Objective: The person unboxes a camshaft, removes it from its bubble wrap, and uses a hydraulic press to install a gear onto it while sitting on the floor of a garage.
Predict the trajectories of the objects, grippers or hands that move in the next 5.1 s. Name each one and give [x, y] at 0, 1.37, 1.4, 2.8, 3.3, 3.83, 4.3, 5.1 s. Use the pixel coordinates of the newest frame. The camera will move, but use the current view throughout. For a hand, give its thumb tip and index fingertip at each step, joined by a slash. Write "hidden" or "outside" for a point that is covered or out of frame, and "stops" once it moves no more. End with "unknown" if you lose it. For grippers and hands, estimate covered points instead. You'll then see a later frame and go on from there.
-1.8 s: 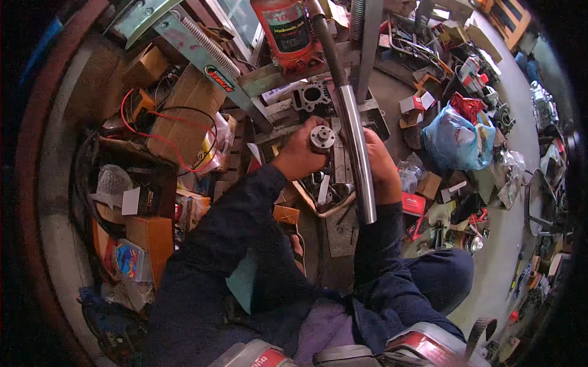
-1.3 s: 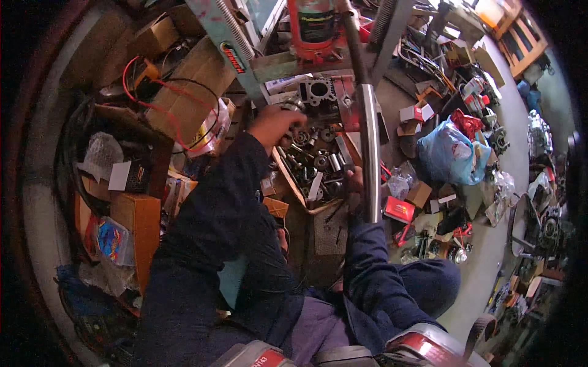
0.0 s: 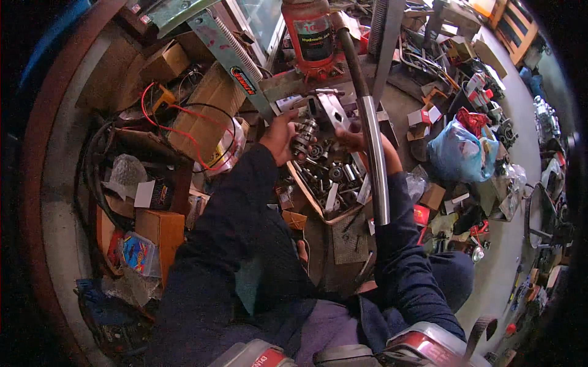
steel camshaft with bearing: [303, 136] [357, 129] [361, 127] [337, 94] [340, 95] [357, 93] [401, 152] [460, 188]
red metal bearing separator clamp: [333, 111] [352, 125] [355, 122] [336, 101] [338, 102] [355, 98] [397, 159] [456, 186]
small dark engine cylinder block: [311, 104] [328, 107] [330, 107] [324, 111] [326, 111] [331, 107] [335, 106] hidden
left hand: [297, 112]/[313, 121] [306, 94]/[314, 104] [303, 94]/[309, 104] [335, 125]/[320, 94] [334, 129]/[319, 99] [321, 127]/[312, 98] [339, 125]/[323, 88] [344, 171]/[325, 162]
right hand: [341, 130]/[343, 132] [352, 152]/[365, 145] [356, 148]/[368, 142] [335, 114]/[347, 102] [334, 114]/[350, 105] [359, 106]/[364, 106] [405, 184]/[411, 159] [450, 210]/[457, 194]

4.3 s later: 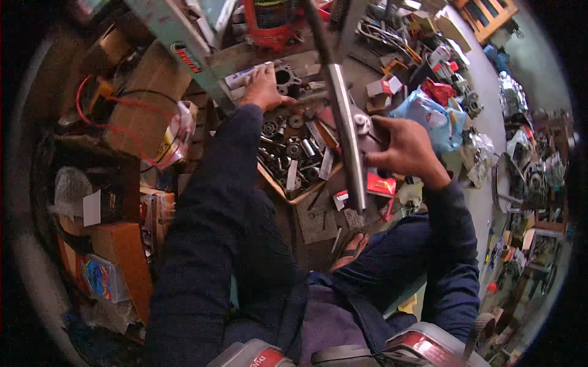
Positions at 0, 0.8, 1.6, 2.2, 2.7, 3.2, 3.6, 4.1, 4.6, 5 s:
steel camshaft with bearing: [361, 124] [427, 156] [382, 159] [386, 159] [389, 165] [389, 159] [379, 160] [381, 161] [385, 169] [398, 177]
red metal bearing separator clamp: [358, 131] [422, 155] [383, 164] [385, 164] [390, 172] [392, 169] [377, 171] [380, 169] [381, 171] [391, 176]
small dark engine cylinder block: [284, 80] hidden hidden [287, 161] stops
large grey finned engine cylinder: hidden hidden hidden hidden hidden [152, 299] [166, 296] [190, 302] [204, 250] [217, 179]
left hand: [288, 101]/[269, 62] [297, 147]/[276, 140] [280, 256]/[254, 239] [141, 288]/[139, 300] [134, 275]/[125, 290] [149, 300]/[141, 309] [165, 322]/[160, 306] [204, 318]/[201, 311] [231, 260]/[194, 263] [227, 206]/[202, 198]
right hand: [369, 157]/[373, 130] [419, 180]/[423, 163] [390, 180]/[383, 157] [395, 193]/[398, 168] [392, 197]/[395, 178] [393, 185]/[396, 179] [382, 186]/[383, 168] [389, 191]/[390, 167] [393, 195]/[393, 162] [399, 204]/[402, 176]

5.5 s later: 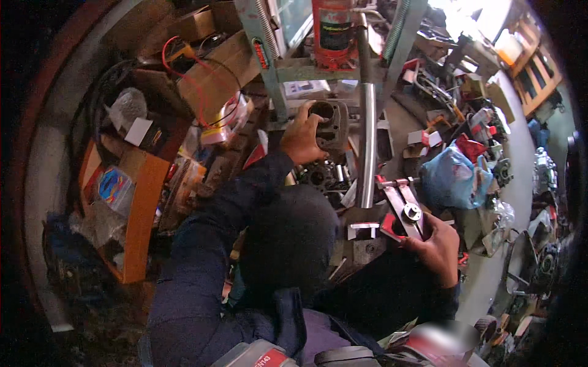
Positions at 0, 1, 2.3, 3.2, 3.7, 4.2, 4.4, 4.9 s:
steel camshaft with bearing: [412, 213] hidden [335, 94] [331, 94] [328, 95] [324, 93] [342, 95] [356, 100]
red metal bearing separator clamp: [406, 210] [359, 111] [333, 100] [329, 101] [328, 103] [322, 103] [341, 103] [366, 105]
large grey finned engine cylinder: [327, 124] [331, 112] [326, 113] [321, 114] [321, 114] [316, 119] [326, 114] [342, 115]
left hand: [321, 152]/[315, 119] [323, 141]/[313, 90] [329, 140]/[322, 93] [309, 123]/[303, 116] [312, 100]/[309, 101] [313, 89]/[318, 85] [319, 84]/[323, 81] [315, 107]/[312, 97]
right hand: [403, 238]/[416, 215] [367, 131]/[365, 135] [331, 110]/[346, 109] [322, 113]/[345, 105] [320, 114]/[342, 105] [315, 113]/[334, 96] [324, 110]/[338, 101] [358, 102]/[353, 107]

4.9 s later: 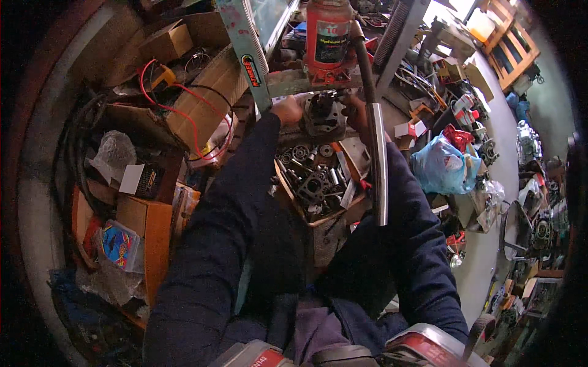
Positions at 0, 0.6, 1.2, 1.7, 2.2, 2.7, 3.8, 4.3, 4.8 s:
steel camshaft with bearing: [338, 99] [336, 112] [366, 142] [391, 170] [388, 170] [391, 168] hidden hidden hidden
red metal bearing separator clamp: [349, 103] [347, 114] [378, 149] [400, 156] [395, 151] [396, 154] [389, 159] hidden hidden
large grey finned engine cylinder: [322, 114] [310, 111] [313, 112] [303, 107] [297, 109] [299, 104] [311, 104] [308, 102] [314, 102]
left hand: [294, 110]/[289, 99] [294, 130]/[284, 94] [311, 125]/[326, 105] [315, 123]/[294, 92] [282, 110]/[289, 112] [280, 101]/[289, 101] [286, 108]/[283, 105] [284, 96]/[272, 105] [294, 94]/[283, 103]
right hand: [340, 101]/[336, 106] [352, 119]/[347, 121] [379, 167]/[372, 158] [406, 172]/[398, 178] [403, 170]/[393, 172] [405, 172]/[396, 175] [398, 170]/[391, 173] [366, 139]/[358, 143] [352, 127]/[348, 120]

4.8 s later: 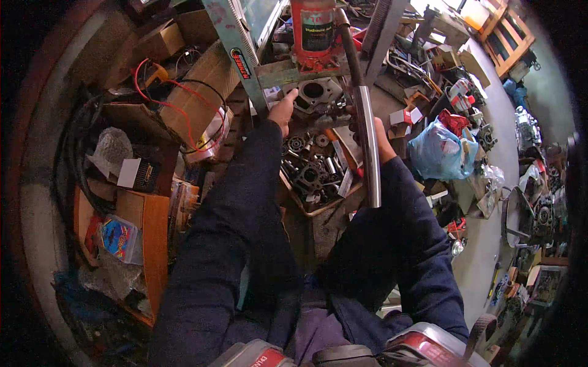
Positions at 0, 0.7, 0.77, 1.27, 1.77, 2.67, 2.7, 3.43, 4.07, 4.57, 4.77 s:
large grey finned engine cylinder: [314, 95] [312, 95] [305, 94] [308, 93] [290, 92] [292, 103] [290, 103] [292, 104] stops
left hand: [293, 86]/[284, 96] [290, 85]/[283, 98] [285, 85]/[279, 99] [285, 87]/[299, 96] [270, 89]/[280, 96] [278, 90]/[278, 96] [278, 91]/[279, 95] [281, 88]/[277, 96] [281, 88]/[280, 98] [271, 90]/[273, 102] [276, 91]/[274, 103]
right hand: [351, 117]/[348, 111] [370, 143]/[365, 129] [368, 140]/[361, 128] [344, 107]/[342, 122] [322, 90]/[322, 105] [302, 98]/[319, 96] [301, 98]/[318, 94] [297, 103]/[320, 93] [306, 118]/[330, 98] [306, 123]/[327, 107] [327, 110]/[342, 101]

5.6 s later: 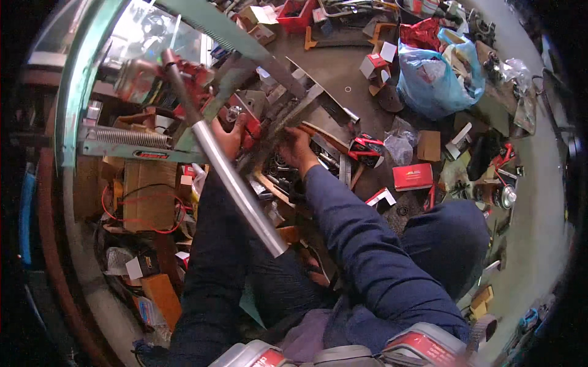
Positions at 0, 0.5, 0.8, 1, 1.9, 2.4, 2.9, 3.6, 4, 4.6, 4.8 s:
right hand: [288, 128]/[276, 126] [273, 133]/[260, 131] [276, 126]/[264, 124] [280, 122]/[268, 120] [279, 116]/[272, 114] [279, 115]/[272, 113] [277, 117]/[270, 116] [274, 116]/[267, 116] [276, 115]/[269, 115] [298, 142]/[300, 138] [318, 138]/[319, 136]

